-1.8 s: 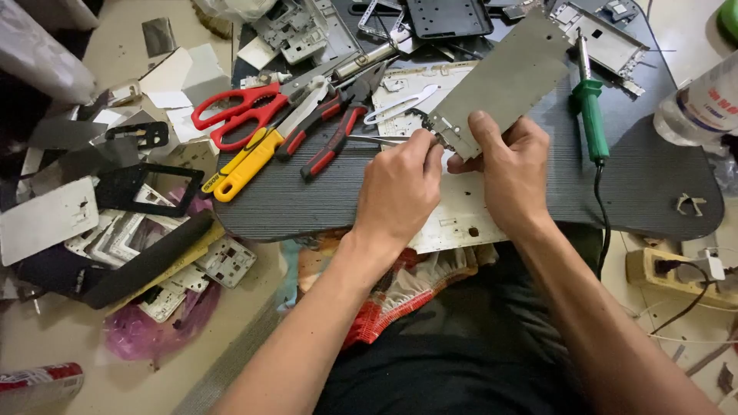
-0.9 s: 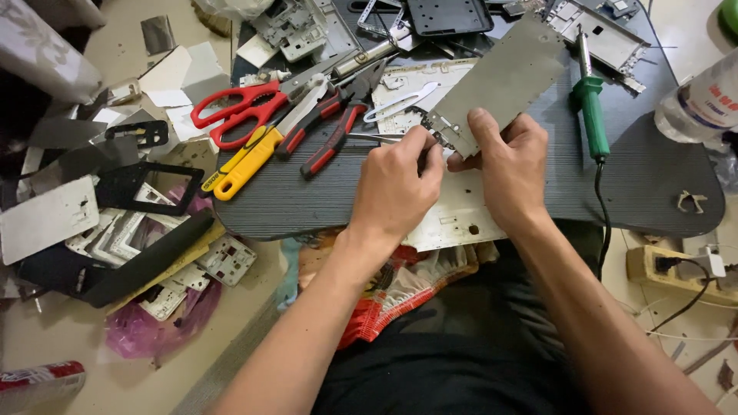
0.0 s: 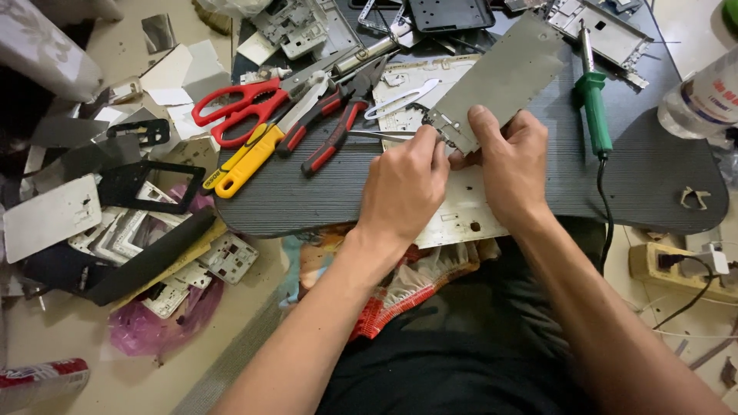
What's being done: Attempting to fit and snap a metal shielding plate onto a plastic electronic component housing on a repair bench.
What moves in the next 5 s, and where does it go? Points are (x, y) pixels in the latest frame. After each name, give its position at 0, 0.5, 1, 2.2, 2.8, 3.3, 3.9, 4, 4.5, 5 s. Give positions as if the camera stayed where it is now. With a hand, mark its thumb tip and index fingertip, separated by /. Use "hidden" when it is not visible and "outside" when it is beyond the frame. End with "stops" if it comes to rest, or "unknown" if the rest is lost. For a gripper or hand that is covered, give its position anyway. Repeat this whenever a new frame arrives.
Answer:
grey metal shielding plate: (498, 82) (495, 85) (494, 83) (472, 88) (482, 107) (470, 123) (461, 147) stops
left hand: (441, 145)/(439, 151) (440, 144)/(437, 151) (441, 147)/(437, 154) (412, 128)/(418, 140) (426, 145)/(429, 145) (408, 143)/(415, 142) (412, 144)/(415, 138) (411, 144)/(412, 139) (401, 154)/(401, 151) (403, 155)/(404, 146)
right hand: (477, 110)/(475, 134) (470, 108)/(470, 138) (470, 110)/(467, 130) (488, 85)/(477, 113) (482, 117)/(512, 109) (471, 188)/(456, 100) (421, 195)/(440, 111) (423, 196)/(439, 112) (418, 196)/(435, 119) (416, 197)/(435, 119)

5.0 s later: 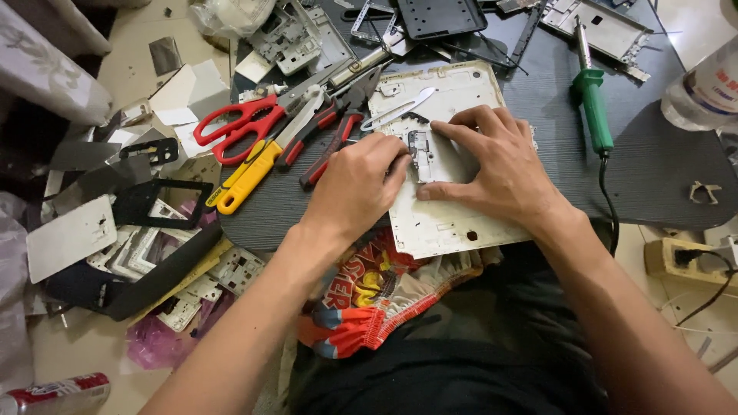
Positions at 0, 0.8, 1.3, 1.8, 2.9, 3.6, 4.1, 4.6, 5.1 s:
left hand: (402, 163)/(402, 155) (401, 163)/(401, 155) (401, 163)/(403, 156) (402, 159)/(398, 160) (404, 159)/(396, 162) (404, 160)/(400, 164) (407, 159)/(401, 172) (402, 164)/(403, 176) (404, 164)/(398, 169)
right hand: (419, 203)/(435, 124) (419, 203)/(434, 124) (418, 204)/(432, 124) (418, 204)/(431, 124) (408, 193)/(447, 116) (412, 188)/(446, 117) (413, 190)/(448, 117) (410, 194)/(446, 118) (415, 188)/(444, 117)

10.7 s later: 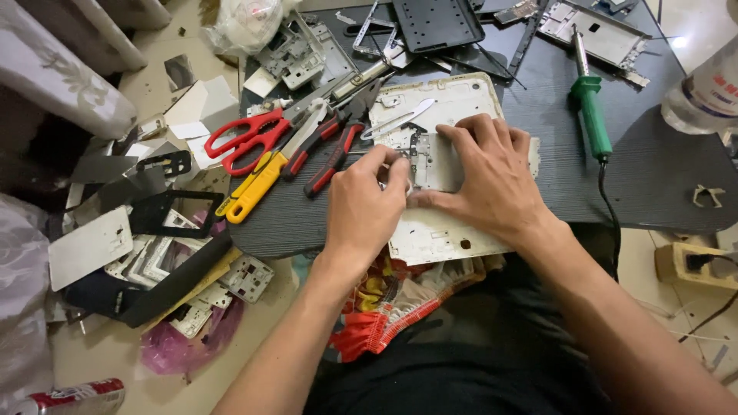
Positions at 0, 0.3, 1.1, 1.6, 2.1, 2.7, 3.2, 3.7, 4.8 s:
left hand: (401, 164)/(403, 164) (408, 171)/(414, 173) (402, 184)/(405, 190) (405, 179)/(406, 194) (406, 181)/(411, 192) (405, 176)/(407, 180) (401, 172)/(406, 180) (393, 171)/(400, 179) (390, 169)/(393, 170)
right hand: (406, 208)/(445, 124) (415, 185)/(450, 110) (413, 206)/(441, 122) (408, 209)/(441, 124) (413, 206)/(439, 127) (411, 206)/(440, 124) (407, 206)/(439, 123) (432, 175)/(429, 159) (423, 154)/(438, 151)

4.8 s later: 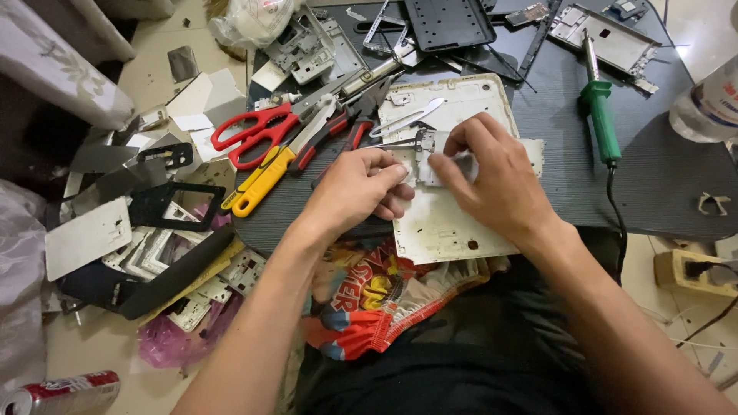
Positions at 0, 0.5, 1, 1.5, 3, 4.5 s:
grey metal shielding plate: (476, 158) (472, 163) (471, 168) (470, 170) (477, 158) (448, 222)
left hand: (399, 170)/(401, 171) (401, 169)/(403, 172) (401, 166)/(406, 166) (400, 165)/(405, 167) (403, 154)/(400, 154) (423, 165)/(420, 170)
right hand: (434, 156)/(448, 154) (426, 187)/(450, 128) (416, 196)/(445, 133) (415, 199)/(444, 136) (462, 144)/(480, 123) (463, 163)/(456, 157)

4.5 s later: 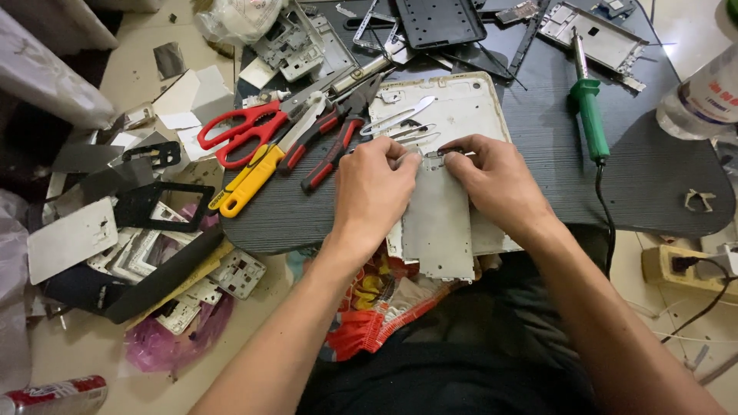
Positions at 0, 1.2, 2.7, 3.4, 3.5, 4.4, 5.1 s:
grey metal shielding plate: (439, 217) (443, 217) (472, 200) (472, 200) (478, 200) stops
metal tweezers: (406, 135) (406, 135) (406, 135) (406, 135) (412, 126) (433, 154) (434, 153)
left hand: (413, 159)/(410, 164) (419, 166)/(423, 177) (420, 131)/(419, 142) (406, 136)/(390, 126) (406, 139)/(393, 127) (421, 155)/(414, 168) (431, 154)/(415, 167)
right hand: (453, 156)/(446, 151) (457, 156)/(450, 149) (471, 133)/(467, 131) (431, 158)/(477, 125) (421, 175)/(475, 133) (426, 178)/(469, 134) (424, 182)/(469, 136)

